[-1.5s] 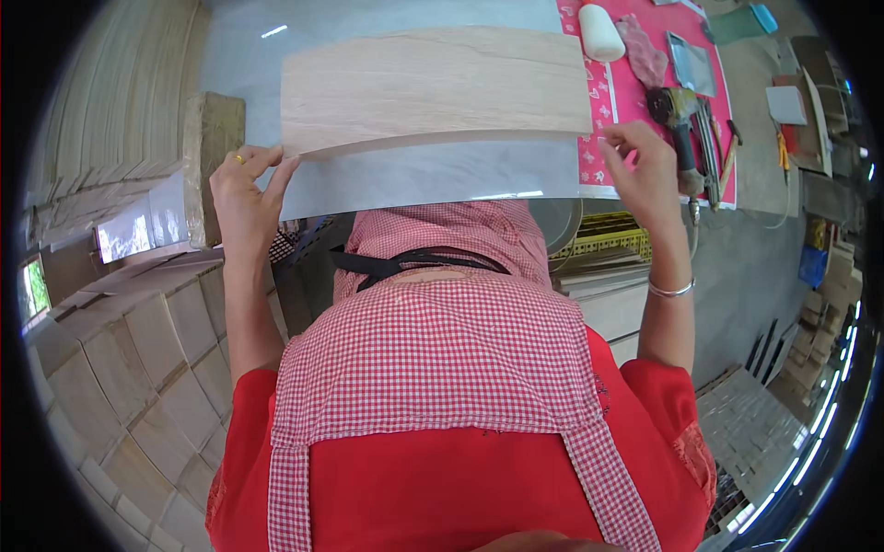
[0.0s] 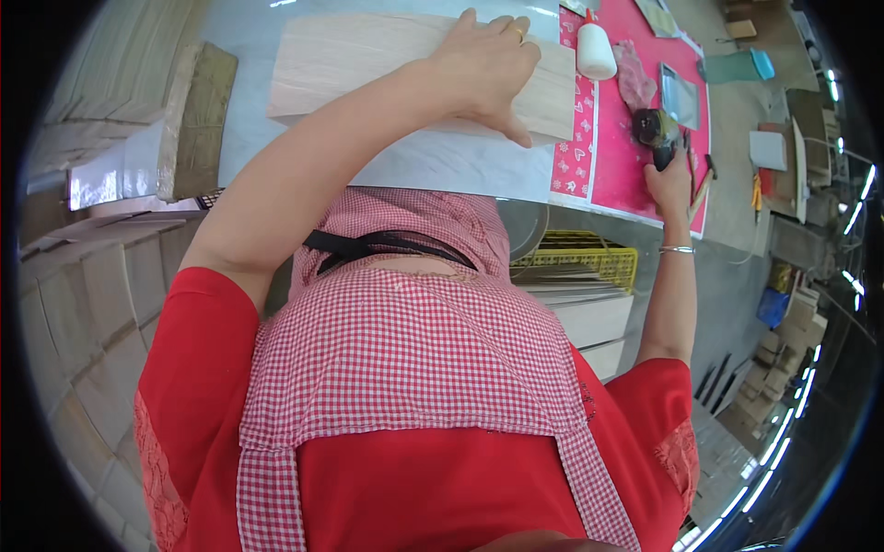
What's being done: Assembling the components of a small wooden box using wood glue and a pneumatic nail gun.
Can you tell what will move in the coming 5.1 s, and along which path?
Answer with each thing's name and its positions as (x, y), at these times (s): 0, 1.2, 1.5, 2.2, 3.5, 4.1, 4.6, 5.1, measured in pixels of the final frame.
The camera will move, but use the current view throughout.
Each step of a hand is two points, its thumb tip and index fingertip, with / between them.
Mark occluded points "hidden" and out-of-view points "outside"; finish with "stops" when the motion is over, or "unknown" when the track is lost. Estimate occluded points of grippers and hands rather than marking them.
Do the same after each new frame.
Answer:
long wooden box: (421, 72) (413, 76) (403, 80) (410, 81) (380, 64) (311, 81) (451, 59) (474, 95)
yellow pneumatic nail gun: (658, 135) (661, 169) (663, 162) (603, 143) (465, 114) (507, 125) (650, 203) (587, 231)
left hand: (515, 124)/(519, 54) (518, 127)/(523, 62) (370, 121)/(376, 33) (355, 115)/(349, 51) (338, 124)/(335, 63) (323, 218)/(253, 140) outside outside
right hand: (654, 160)/(672, 152) (627, 190)/(638, 185) (623, 195)/(638, 179) (558, 174)/(576, 178) (414, 166)/(440, 140) (473, 172)/(488, 134) (622, 238)/(638, 218) (556, 263)/(577, 233)

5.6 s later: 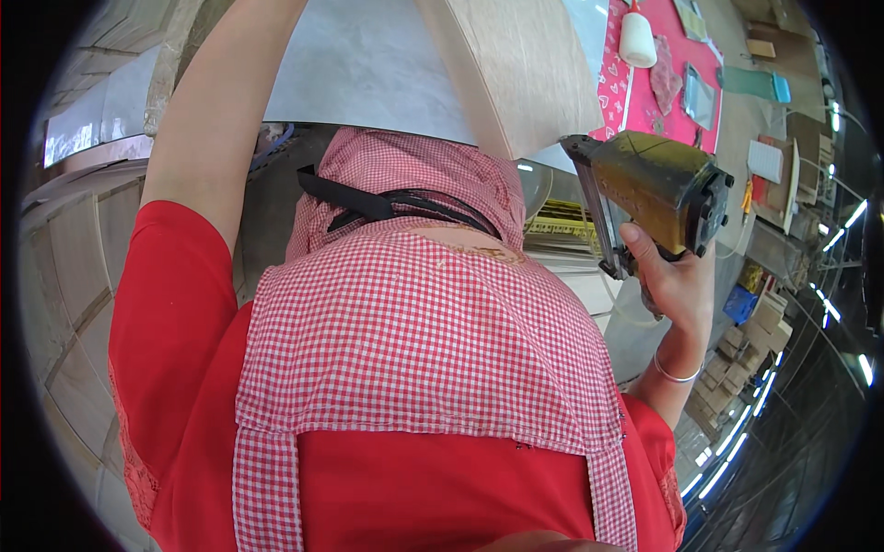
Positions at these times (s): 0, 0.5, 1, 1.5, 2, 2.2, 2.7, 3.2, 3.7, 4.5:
long wooden box: (514, 62) (513, 68) (520, 55) (485, 13) (477, 17) (485, 17) (531, 41) (533, 44) (482, 24) outside
yellow pneumatic nail gun: (649, 196) (655, 184) (674, 207) (695, 186) (692, 187) (692, 187) (669, 154) (661, 141) (665, 132) (535, 50)
left hand: outside outside (511, 83)/(584, 46) (583, 108)/(596, 34) (580, 108)/(593, 36) (566, 94)/(590, 18) (492, 64)/outside (499, 65)/outside (419, 77)/outside (402, 62)/outside
right hand: (623, 229)/(643, 200) (629, 213)/(641, 198) (648, 228)/(658, 214) (671, 199)/(672, 205) (667, 200)/(667, 211) (665, 199)/(666, 212) (639, 176)/(643, 182) (629, 165)/(635, 175) (630, 156)/(640, 161) (498, 100)/(526, 92)

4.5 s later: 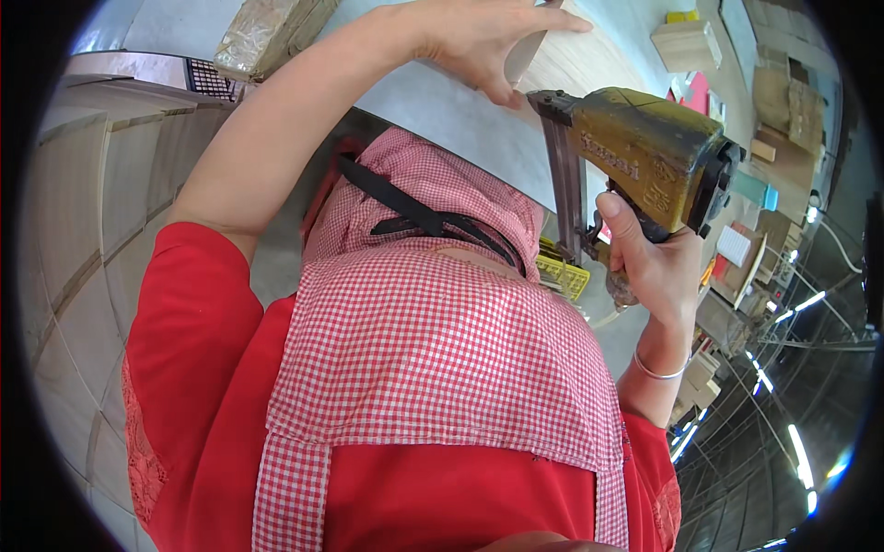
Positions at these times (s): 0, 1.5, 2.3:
yellow pneumatic nail gun: (641, 163) (665, 100) (712, 230)
left hand: (509, 101)/(588, 18) (509, 118)/(548, 10) (564, 36)/(494, 3)
right hand: (605, 192)/(614, 185) (638, 126)/(648, 132) (690, 239)/(701, 235)

